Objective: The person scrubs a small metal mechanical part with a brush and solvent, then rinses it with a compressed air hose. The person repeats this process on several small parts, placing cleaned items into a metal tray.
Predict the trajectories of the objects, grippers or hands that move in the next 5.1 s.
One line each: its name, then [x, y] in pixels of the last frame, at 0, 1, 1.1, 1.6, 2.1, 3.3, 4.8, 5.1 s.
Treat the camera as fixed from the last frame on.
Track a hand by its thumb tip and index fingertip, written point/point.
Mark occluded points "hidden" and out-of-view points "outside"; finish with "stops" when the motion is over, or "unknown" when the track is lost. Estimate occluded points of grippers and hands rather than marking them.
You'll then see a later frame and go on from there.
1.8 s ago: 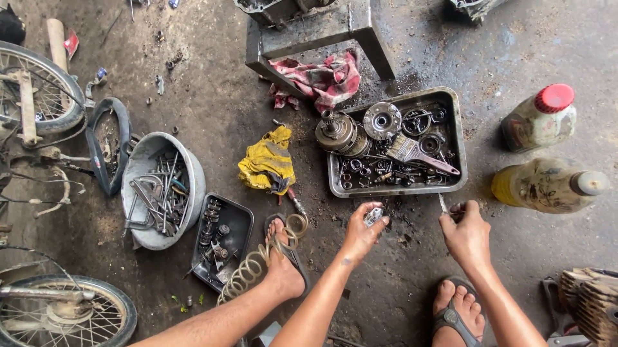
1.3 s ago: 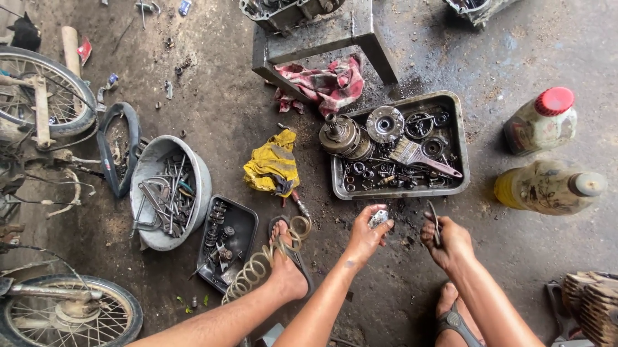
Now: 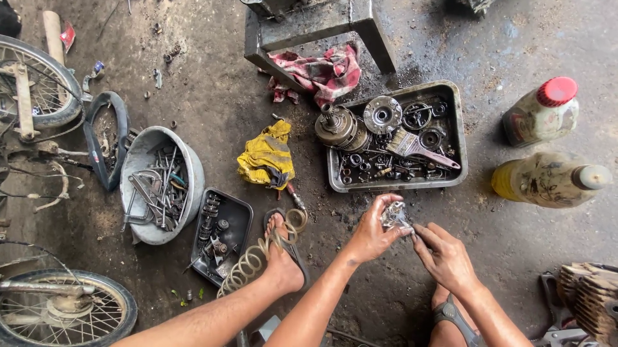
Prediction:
thin metal scraper blade: [416, 236] [417, 241] [416, 238] [418, 226] [412, 231] [417, 218] [416, 224] [415, 223]
left hand: [411, 230]/[401, 200] [412, 235]/[408, 218] [411, 233]/[404, 218] [383, 210]/[407, 217] [379, 210]/[407, 207] [402, 214]/[389, 201] [412, 229]/[403, 211] [412, 229]/[403, 211]
right hand: [414, 241]/[413, 227] [414, 245]/[410, 235] [415, 241]/[413, 231] [422, 235]/[418, 226] [416, 243]/[413, 233] [423, 230]/[414, 217] [419, 238]/[421, 218] [417, 239]/[420, 216]

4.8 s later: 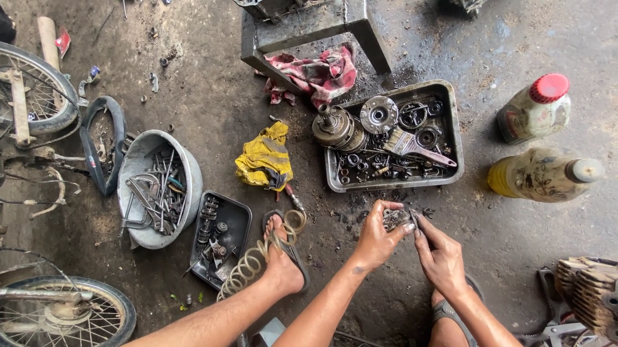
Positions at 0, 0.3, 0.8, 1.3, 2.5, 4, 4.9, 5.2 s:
thin metal scraper blade: [414, 221] [414, 220] [414, 226] [415, 229] [410, 230] [422, 208] [408, 230] [404, 235]
left hand: [411, 226]/[401, 208] [410, 225]/[401, 208] [412, 228]/[401, 209] [412, 225]/[399, 208] [409, 227]/[393, 204] [375, 202]/[395, 204] [380, 194]/[403, 191] [367, 190]/[402, 192]
right hand: [418, 235]/[419, 215] [416, 236]/[418, 213] [415, 243]/[416, 214] [415, 242]/[416, 220] [411, 241]/[407, 212] [420, 226]/[428, 196] [405, 239]/[403, 237] [402, 247]/[404, 244]

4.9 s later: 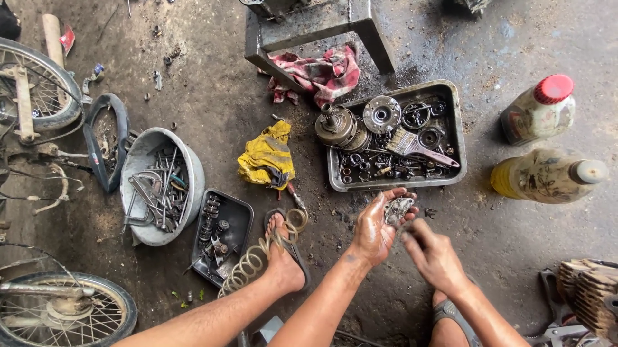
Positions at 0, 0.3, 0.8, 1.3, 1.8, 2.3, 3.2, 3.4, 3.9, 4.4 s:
small flat silver metal part: [398, 210] [396, 213] [400, 209] [382, 201] [352, 199] [354, 170] hidden hidden [347, 166] [350, 167]
thin metal scraper blade: [408, 230] [405, 235] [407, 238] [424, 224] [431, 231] stops
paintbrush with pink handle: [417, 147] [417, 147] [417, 147] [417, 147] [417, 147] [417, 147] [422, 159] [399, 157] [372, 157] [384, 154]
left hand: [382, 193]/[404, 191] [368, 189]/[403, 192] [371, 190]/[407, 191] [389, 203]/[389, 189] [341, 186]/[353, 185] [365, 177]/[360, 169] [399, 141]/[401, 138] [358, 169]/[345, 160] [350, 173]/[341, 158] [344, 156]/[344, 155]
right hand: [406, 239]/[403, 237] [403, 246]/[405, 244] [411, 244]/[411, 248] [426, 229]/[427, 227] [449, 172]/[457, 157] [444, 173]/[454, 150] [433, 184]/[442, 176] [399, 171]/[402, 162] [371, 173]/[372, 166] [382, 164]/[381, 155]

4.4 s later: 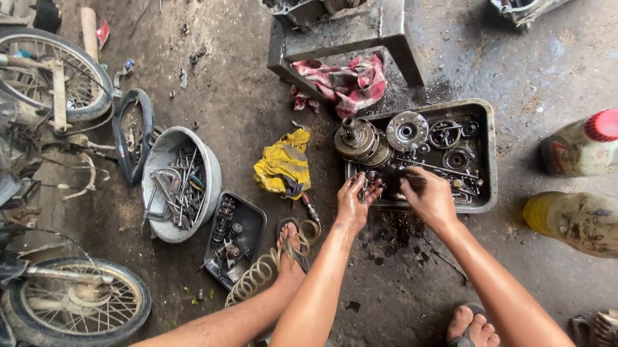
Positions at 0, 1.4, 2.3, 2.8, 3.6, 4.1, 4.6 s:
small flat silver metal part: [368, 187] [390, 188] [393, 186] [385, 186] [373, 181] hidden hidden
paintbrush with pink handle: [406, 180] [407, 202] [415, 203] [418, 203] [429, 207] [437, 225] [435, 226]
round ribbed metal cover: [444, 134] [444, 134] [444, 134] [444, 134] [444, 134] [453, 134] [452, 147]
left hand: [362, 175]/[362, 173] [364, 176]/[393, 173] [384, 168]/[403, 192] [368, 166]/[401, 185] [376, 181]/[380, 177] [440, 147]/[452, 119] [449, 165]/[457, 124]
right hand: [402, 187]/[402, 178] [393, 209]/[394, 203] [398, 211]/[401, 202] [406, 209]/[406, 204] [422, 211]/[427, 205] [422, 219]/[428, 210] [420, 220]/[427, 212]

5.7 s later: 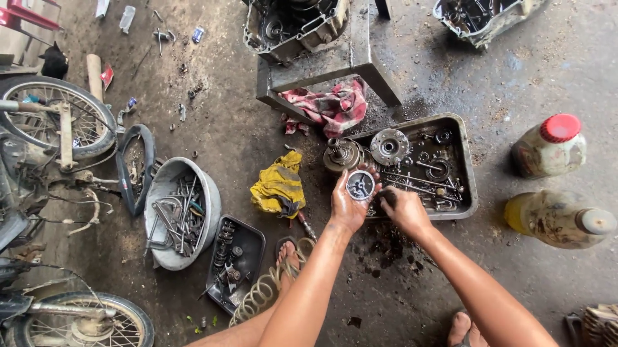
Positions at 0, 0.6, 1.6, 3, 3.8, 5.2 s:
paintbrush with pink handle: [388, 197] [403, 200] [400, 201] [393, 192] [406, 200] [403, 199]
round ribbed metal cover: [360, 185] [380, 193] [380, 199] [364, 192] [371, 192] [360, 191]
left hand: [345, 172]/[363, 164] [366, 177]/[386, 179] [372, 183]/[387, 188] [348, 181]/[363, 181] [361, 179]/[381, 175] [344, 175]/[355, 174]
right hand: [380, 203]/[380, 199] [393, 205]/[393, 199] [400, 216]/[394, 206] [377, 198]/[376, 193] [396, 205]/[393, 198] [391, 195]/[394, 189]

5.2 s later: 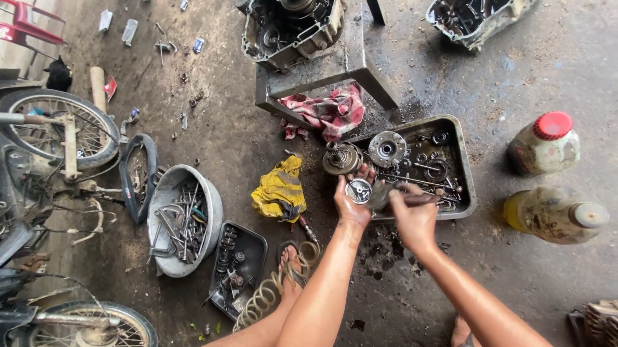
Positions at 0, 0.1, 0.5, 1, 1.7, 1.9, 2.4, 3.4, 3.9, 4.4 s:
paintbrush with pink handle: [401, 198] [399, 200] [406, 196] [412, 188] [394, 200] [396, 193] [393, 196] [383, 205] [402, 190] [391, 212]
round ribbed metal cover: [358, 191] [364, 190] [370, 192] [374, 193] [374, 191] [375, 190] [357, 193] [380, 194] stops
left hand: [342, 176]/[353, 175] [351, 179]/[360, 172] [358, 182]/[372, 176] [362, 184]/[378, 170] [364, 181]/[379, 167] [365, 181]/[380, 167] [343, 181]/[362, 168] [353, 183]/[387, 177] [362, 177]/[389, 177] [367, 177]/[382, 176]
right hand: [388, 193]/[391, 187] [385, 197]/[390, 190] [391, 192]/[396, 186] [398, 184]/[403, 177] [380, 196]/[382, 193] [380, 191]/[381, 187] [383, 204]/[387, 192] [375, 215]/[371, 204] [395, 197]/[393, 187] [378, 219]/[374, 209]

